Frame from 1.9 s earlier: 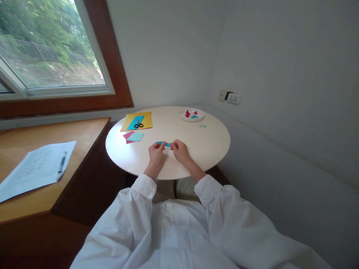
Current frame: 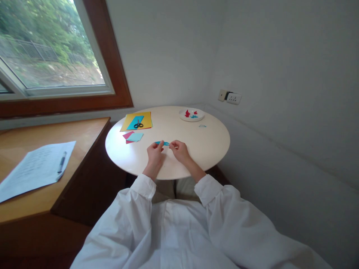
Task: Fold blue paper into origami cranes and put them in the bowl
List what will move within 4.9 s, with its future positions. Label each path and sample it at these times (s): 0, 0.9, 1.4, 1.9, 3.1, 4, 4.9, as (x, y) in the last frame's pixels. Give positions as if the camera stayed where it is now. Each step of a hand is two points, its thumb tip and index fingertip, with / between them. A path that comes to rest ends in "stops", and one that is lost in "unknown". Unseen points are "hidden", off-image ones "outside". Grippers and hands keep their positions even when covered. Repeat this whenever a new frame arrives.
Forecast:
folded blue origami paper: (163, 143) (171, 146) (169, 146) (167, 145) (169, 144) stops
left hand: (165, 140)/(163, 145) (173, 145)/(171, 147) (172, 144)/(169, 146) (168, 143)/(163, 142) (169, 145)/(169, 143) (170, 144)/(169, 145) (171, 145)/(168, 146)

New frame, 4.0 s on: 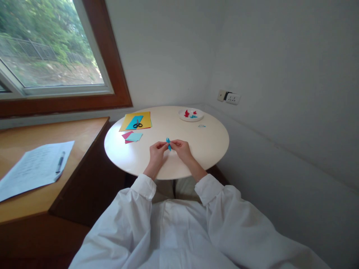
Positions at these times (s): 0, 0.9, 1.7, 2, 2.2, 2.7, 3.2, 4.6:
right hand: (169, 143)/(169, 144) (169, 144)/(172, 145) (168, 145)/(174, 143) (168, 145)/(174, 144) (168, 146)/(174, 144) (167, 145)/(169, 143) (166, 146)/(168, 147) (165, 150)/(166, 149)

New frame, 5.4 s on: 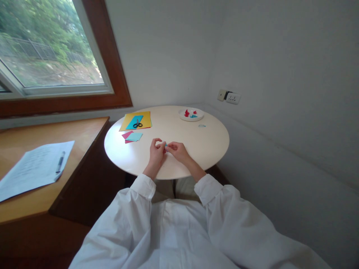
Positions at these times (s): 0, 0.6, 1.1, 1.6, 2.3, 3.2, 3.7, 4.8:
left hand: (167, 142)/(162, 142) (169, 143)/(170, 141) (170, 144)/(172, 143) (169, 144)/(171, 144) (169, 144)/(173, 146) (168, 142)/(169, 144) (167, 142)/(167, 142) (167, 142)/(166, 141)

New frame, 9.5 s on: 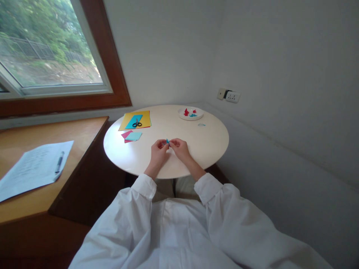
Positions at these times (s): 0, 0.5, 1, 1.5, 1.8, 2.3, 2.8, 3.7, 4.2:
folded blue origami paper: (168, 141) (167, 142) (167, 144) (167, 144) (168, 146) (168, 145) (166, 142) (165, 126) (165, 128)
left hand: (169, 144)/(167, 142) (169, 144)/(168, 140) (168, 144)/(165, 144) (168, 144)/(167, 144) (169, 143)/(167, 145) (171, 143)/(169, 144) (167, 139)/(167, 140) (171, 125)/(171, 127) (170, 126)/(169, 127)
right hand: (169, 142)/(169, 143) (168, 143)/(168, 144) (168, 143)/(168, 144) (169, 144)/(168, 144) (169, 144)/(166, 142) (171, 143)/(169, 144) (170, 139)/(169, 140) (171, 125)/(170, 127) (170, 127)/(170, 127)

